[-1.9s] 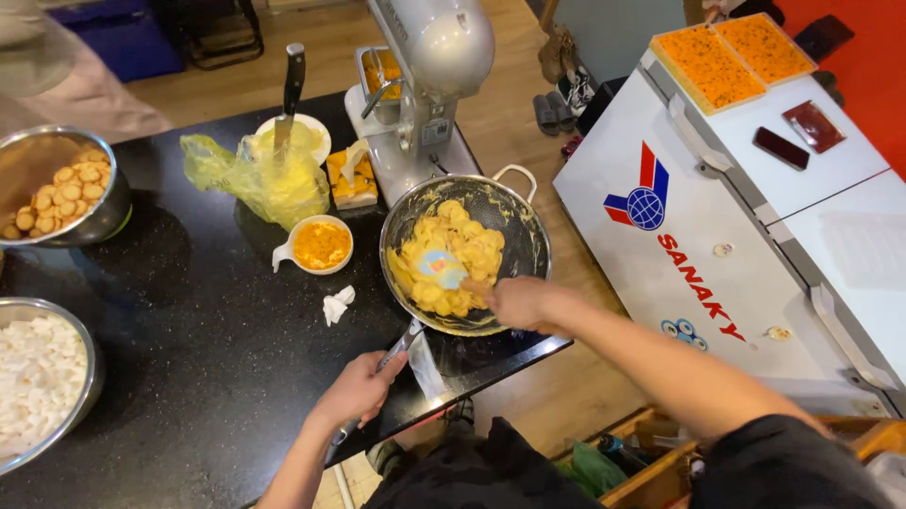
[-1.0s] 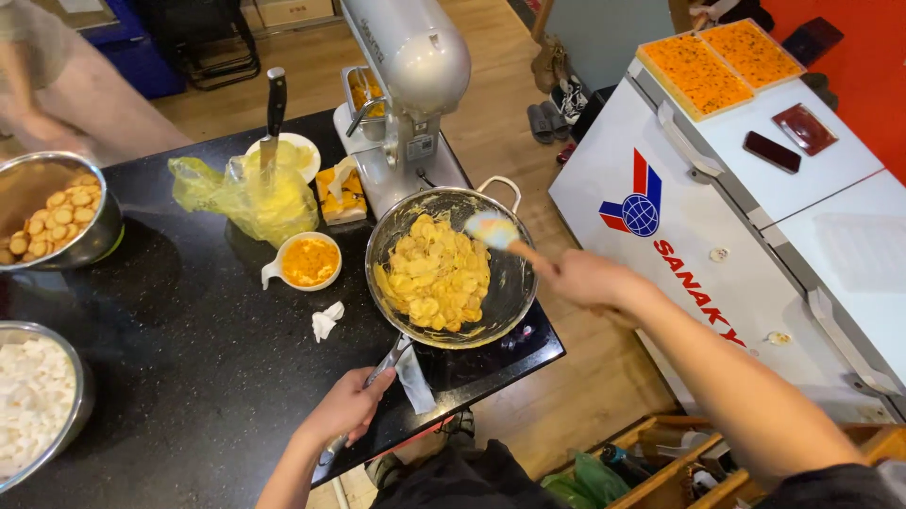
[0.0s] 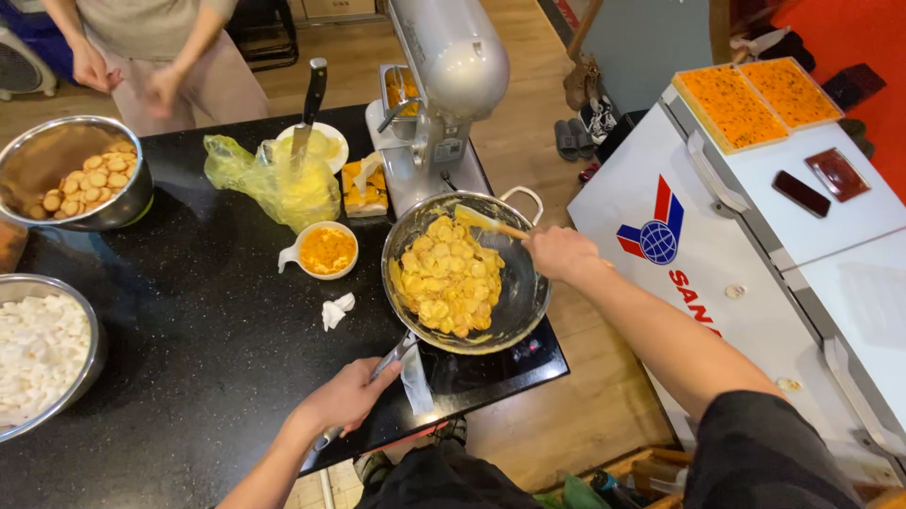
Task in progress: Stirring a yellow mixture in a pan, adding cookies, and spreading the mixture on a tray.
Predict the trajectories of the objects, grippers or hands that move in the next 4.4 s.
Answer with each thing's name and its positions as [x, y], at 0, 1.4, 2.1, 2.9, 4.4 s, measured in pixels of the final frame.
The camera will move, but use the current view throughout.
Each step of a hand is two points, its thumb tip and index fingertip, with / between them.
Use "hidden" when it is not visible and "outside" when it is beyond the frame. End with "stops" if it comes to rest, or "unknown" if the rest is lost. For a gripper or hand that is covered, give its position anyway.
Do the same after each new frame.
blue spatula with wooden handle: [507, 230] [485, 232] [506, 246] [535, 296] [494, 334]
sticky yellow cookie mass: [447, 276] [453, 285] [456, 289] [461, 295] [458, 273]
left hand: [401, 369]/[385, 390] [388, 361]/[369, 376] [391, 363]/[376, 379] [390, 358]/[371, 381] [404, 367]/[382, 391]
right hand: [530, 246]/[538, 250] [503, 231]/[512, 237] [517, 248]/[533, 252] [544, 300]/[579, 323] [498, 349]/[502, 354]

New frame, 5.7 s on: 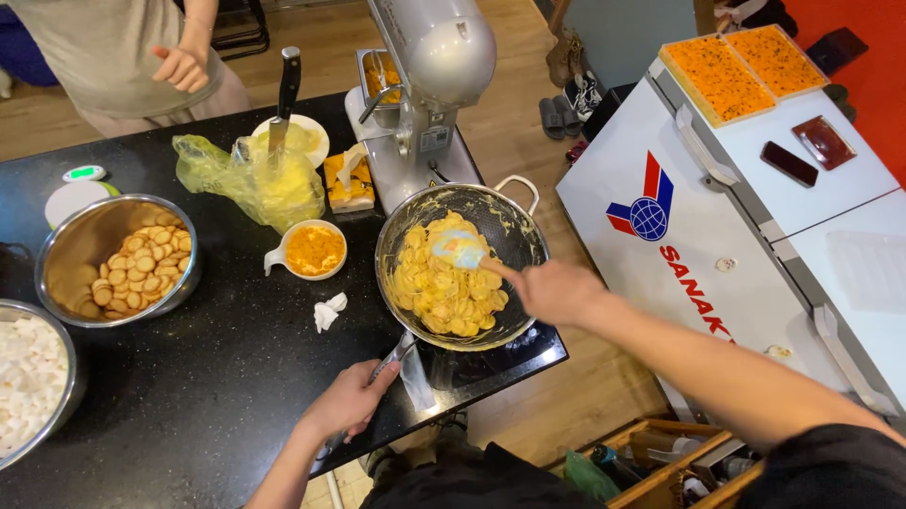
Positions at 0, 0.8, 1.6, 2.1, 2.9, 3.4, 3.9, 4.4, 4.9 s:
blue spatula with wooden handle: [495, 267] [488, 257] [530, 276] [532, 271] [529, 257] [519, 331] [423, 321] [469, 259] [461, 315]
sticky yellow cookie mass: [447, 279] [446, 277] [450, 274] [448, 274] [448, 274] [445, 276] [432, 265] [442, 256] [449, 260]
left hand: [400, 367]/[386, 390] [399, 367]/[380, 392] [400, 361]/[384, 390] [402, 360]/[386, 391] [401, 356]/[387, 396] [411, 365]/[400, 406] [418, 375]/[417, 403] [400, 365]/[386, 400] [402, 366]/[392, 402]
right hand: [516, 279]/[486, 257] [509, 268]/[540, 273] [567, 314]/[522, 278] [541, 300]/[521, 268] [570, 277]/[573, 285] [540, 345]/[507, 320] [420, 314]/[435, 338] [469, 263]/[474, 285] [486, 348]/[466, 324]

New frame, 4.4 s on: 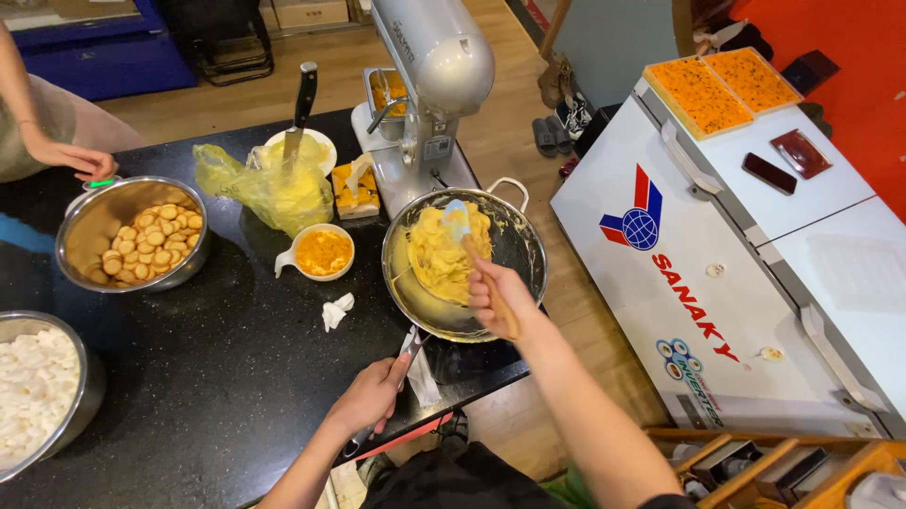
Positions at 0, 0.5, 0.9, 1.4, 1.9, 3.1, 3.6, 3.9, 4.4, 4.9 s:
blue spatula with wooden handle: [473, 254] [466, 308] [497, 257] [480, 289] [492, 300] [499, 256] [495, 211] [463, 200] [446, 251] [498, 204]
sticky yellow cookie mass: [447, 252] [454, 256] [454, 261] [458, 263] [459, 267] [465, 256] [460, 258] [454, 260] [460, 271] [461, 272]
left hand: [408, 355]/[395, 389] [410, 357]/[400, 391] [408, 354]/[395, 387] [409, 351]/[393, 387] [412, 353]/[399, 388] [418, 364]/[393, 378] [419, 362]/[385, 399] [407, 369]/[372, 400] [399, 361]/[366, 392] [400, 356]/[374, 386]
right hand: [473, 258]/[478, 279] [490, 337]/[470, 317] [520, 292]/[515, 312] [498, 304]/[518, 333] [515, 317]/[511, 344] [543, 269]/[521, 259] [527, 214]/[537, 213] [489, 192]/[501, 192] [469, 230]/[479, 226] [527, 198]/[547, 202]

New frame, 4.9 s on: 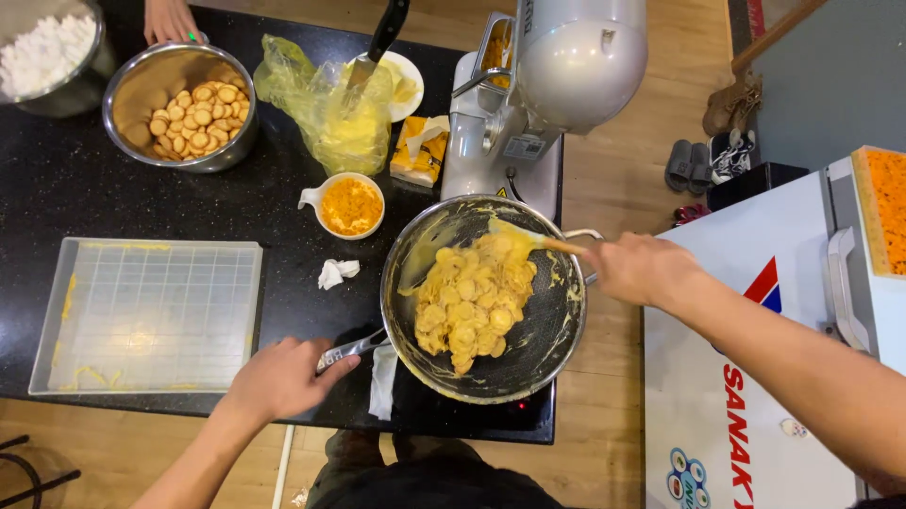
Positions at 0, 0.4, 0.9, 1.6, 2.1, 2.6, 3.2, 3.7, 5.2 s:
steel wok pan with long handle: [483, 298] [484, 298] [481, 301] [482, 300] [481, 296] [484, 298] [280, 205] outside outside
blue spatula with wooden handle: [555, 245] [497, 257] [552, 268] [550, 295] [549, 296] [533, 373] [281, 387] outside [135, 350]
sticky yellow cookie mass: [473, 298] [471, 306] [471, 309] [465, 313] [462, 317] [459, 323] [226, 271] outside [49, 338]
left hand: [356, 361]/[319, 373] [358, 360]/[321, 376] [356, 364]/[304, 373] [354, 370]/[309, 384] [351, 374]/[316, 383] [340, 418]/[331, 395] [96, 465]/[106, 452] outside outside
right hand: [591, 257]/[616, 270] [528, 264]/[556, 271] [582, 288]/[605, 309] [581, 308]/[608, 327] [581, 313]/[614, 332] [550, 395]/[544, 397] [291, 387]/[304, 435] outside [148, 387]/[167, 380]

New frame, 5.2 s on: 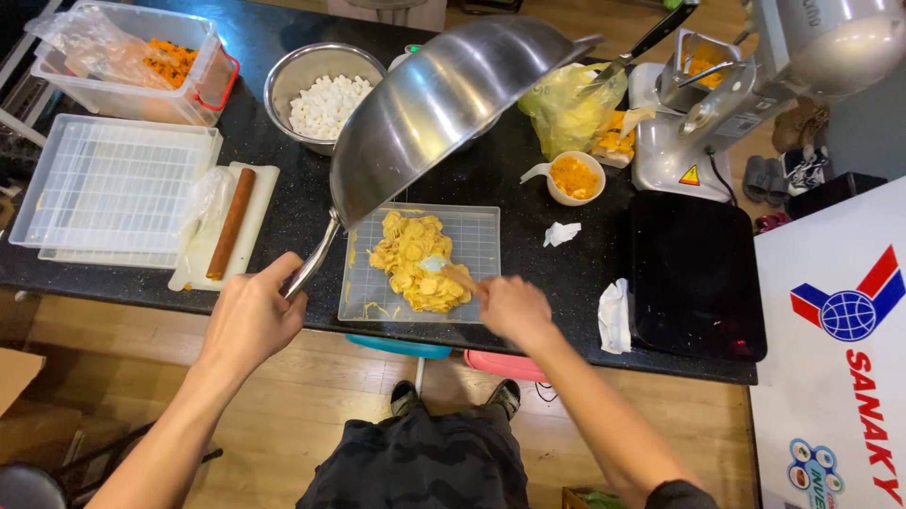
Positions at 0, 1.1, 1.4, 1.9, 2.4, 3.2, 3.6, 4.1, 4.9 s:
steel wok pan with long handle: [446, 116] [425, 115] [413, 105] [403, 104] [408, 84] [429, 111] [369, 102] [446, 177] [709, 255]
blue spatula with wooden handle: [462, 280] [468, 241] [421, 302] [488, 266] [471, 235] [444, 265] [498, 231] [558, 229] [767, 288]
left hand: [293, 299]/[296, 288] [293, 307]/[303, 299] [289, 306]/[288, 297] [284, 299]/[290, 293] [269, 297]/[277, 291] [302, 282]/[314, 274] [306, 287]/[310, 283] [401, 352]/[387, 339] [613, 366]/[608, 346]
right hand: [481, 306]/[478, 307] [500, 280]/[490, 266] [451, 353]/[432, 307] [531, 312]/[516, 293] [493, 269]/[498, 255] [485, 295]/[485, 280] [538, 280]/[536, 255] [592, 274]/[594, 281] [800, 325]/[804, 342]

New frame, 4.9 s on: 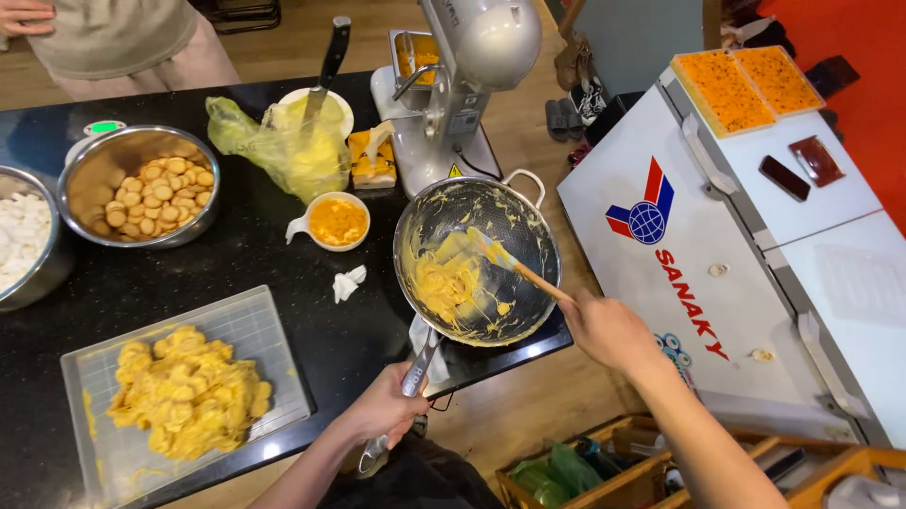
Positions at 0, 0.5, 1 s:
blue spatula with wooden handle: [529, 276] [531, 265] [490, 305]
left hand: [428, 410]/[416, 392] [433, 339]/[424, 372] [425, 337]/[417, 368]
right hand: [560, 304]/[574, 314] [550, 286]/[556, 306] [522, 329]/[527, 342]

